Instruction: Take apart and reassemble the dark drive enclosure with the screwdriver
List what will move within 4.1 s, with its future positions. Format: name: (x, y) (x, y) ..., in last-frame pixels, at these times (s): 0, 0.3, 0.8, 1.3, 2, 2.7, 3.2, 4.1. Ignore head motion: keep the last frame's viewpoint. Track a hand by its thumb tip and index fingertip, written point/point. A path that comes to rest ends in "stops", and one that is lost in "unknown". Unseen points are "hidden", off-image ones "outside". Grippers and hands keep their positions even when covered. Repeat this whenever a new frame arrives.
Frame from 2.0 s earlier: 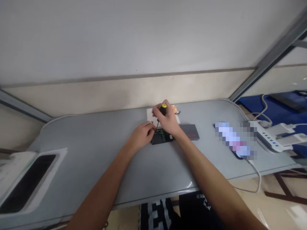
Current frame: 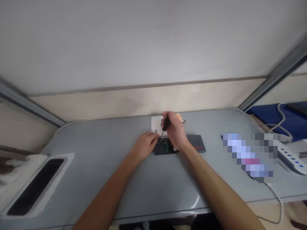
black and yellow screwdriver: (166, 125) (171, 123) (171, 125) (172, 125) (168, 124) (197, 111) (193, 140) (195, 121)
dark drive enclosure with circuit board: (165, 147) (165, 147) (164, 147) (165, 147) (165, 147) (165, 147) (166, 149) (172, 150)
dark gray enclosure cover: (195, 143) (195, 143) (195, 143) (195, 143) (195, 143) (195, 143) (189, 144) (174, 147)
left hand: (155, 138)/(160, 138) (156, 140)/(160, 141) (156, 140)/(160, 143) (157, 140)/(160, 142) (156, 139)/(160, 141) (159, 140)/(161, 138) (161, 158)/(163, 133) (167, 161)/(170, 141)
right hand: (171, 112)/(165, 116) (169, 112)/(171, 121) (168, 113)/(172, 121) (173, 111)/(174, 119) (169, 112)/(165, 115) (185, 116)/(181, 110) (191, 150)/(184, 137) (189, 117)/(184, 119)

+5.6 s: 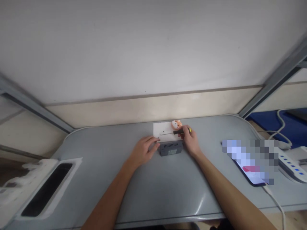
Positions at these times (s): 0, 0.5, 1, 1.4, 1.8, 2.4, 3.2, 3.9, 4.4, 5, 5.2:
black and yellow screwdriver: (178, 132) (178, 133) (178, 134) (177, 135) (178, 137) (181, 136) (207, 134) (202, 136) (195, 128) (195, 124) (197, 128)
left hand: (159, 143)/(161, 141) (157, 140)/(158, 139) (159, 141)/(157, 141) (158, 141)/(158, 141) (159, 142)/(157, 142) (160, 144)/(159, 144) (170, 150)/(171, 143) (170, 149)/(173, 145) (169, 151)/(178, 145) stops
right hand: (183, 125)/(179, 130) (182, 126)/(178, 131) (182, 127)/(179, 132) (183, 127)/(179, 132) (183, 129)/(179, 135) (187, 128)/(182, 134) (215, 121)/(207, 130) (208, 123)/(203, 132) (186, 120)/(190, 126) (193, 121)/(186, 124) (194, 130)/(183, 123)

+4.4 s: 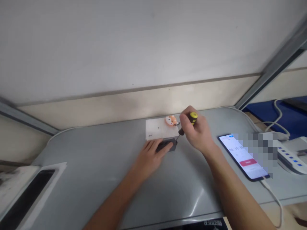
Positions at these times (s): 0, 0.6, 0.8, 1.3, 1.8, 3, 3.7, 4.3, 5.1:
black and yellow screwdriver: (186, 125) (185, 121) (186, 126) (186, 120) (179, 117) (174, 127) (173, 128) (174, 127) (176, 127)
left hand: (160, 150)/(170, 144) (161, 149)/(169, 144) (160, 149)/(169, 143) (159, 150)/(169, 144) (159, 152)/(170, 144) (146, 141)/(152, 140) (151, 142)/(156, 141) (154, 145)/(157, 143) (154, 146)/(157, 144)
right hand: (175, 117)/(180, 123) (183, 118)/(176, 121) (183, 128)/(171, 121) (191, 113)/(179, 112) (183, 111)/(182, 114) (178, 118)/(176, 122) (176, 119)/(175, 123) (176, 118)/(175, 123) (180, 117)/(178, 122)

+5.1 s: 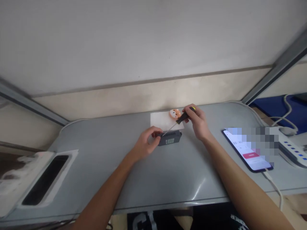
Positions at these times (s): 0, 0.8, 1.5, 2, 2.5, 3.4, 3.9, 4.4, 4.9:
black and yellow screwdriver: (181, 119) (173, 118) (177, 116) (179, 115) (180, 115) (184, 116) (180, 119) (181, 119) (172, 119)
dark drive enclosure with circuit board: (169, 138) (169, 138) (169, 137) (169, 139) (170, 141) (170, 140) (169, 140) (169, 140) (163, 137)
left hand: (160, 136)/(163, 135) (147, 126)/(150, 126) (160, 135)/(160, 135) (160, 132)/(161, 134) (166, 153)/(167, 135) (161, 135)/(162, 139) (155, 132)/(159, 132) (160, 141)/(161, 137) (154, 140)/(155, 138)
right hand: (186, 109)/(184, 114) (176, 112)/(175, 115) (182, 108)/(180, 112) (183, 108)/(183, 112) (184, 108)/(184, 111) (190, 108)/(188, 111) (185, 112)/(183, 113) (185, 111)/(183, 113) (176, 113)/(174, 116)

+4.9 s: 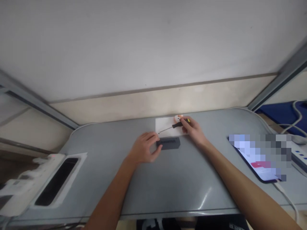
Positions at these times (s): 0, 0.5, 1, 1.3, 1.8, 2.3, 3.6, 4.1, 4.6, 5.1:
black and yellow screwdriver: (177, 125) (185, 120) (190, 122) (192, 122) (192, 122) (191, 122) (197, 119) (203, 119) (200, 144) (207, 149)
dark drive enclosure with circuit board: (168, 143) (165, 143) (165, 143) (166, 142) (168, 142) (168, 141) (168, 142) (174, 144) stops
left hand: (160, 145)/(161, 143) (162, 145)/(165, 139) (155, 135)/(158, 133) (162, 140)/(165, 132) (170, 144)/(174, 135) (169, 144)/(174, 135) (163, 144)/(169, 137) (167, 141)/(169, 137) stops
right hand: (181, 120)/(179, 122) (191, 115)/(188, 118) (194, 115)/(192, 118) (196, 114)/(194, 117) (195, 115)/(193, 118) (196, 115)/(194, 118) (201, 112)/(199, 115) (208, 109)/(206, 114) (197, 137)/(200, 143) (208, 141)/(209, 146)

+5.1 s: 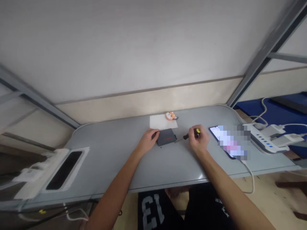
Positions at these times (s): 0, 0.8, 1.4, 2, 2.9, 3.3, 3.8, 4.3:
black and yellow screwdriver: (189, 135) (180, 137) (183, 131) (181, 128) (190, 125) (182, 128) (178, 130) (179, 135)
dark drive enclosure with circuit board: (166, 137) (165, 137) (166, 137) (166, 136) (164, 137) (156, 144) stops
left hand: (158, 132)/(161, 132) (157, 132)/(160, 132) (165, 142)/(164, 138) (158, 133)/(159, 134) (161, 138)/(157, 129) (154, 135)/(156, 130) (152, 132)/(155, 133) (154, 135)/(155, 134)
right hand: (189, 129)/(191, 133) (182, 133)/(182, 136) (187, 124)/(185, 128) (185, 123)/(183, 126) (197, 120)/(193, 123) (187, 122)/(184, 125) (183, 124)/(181, 127) (182, 126)/(181, 131)

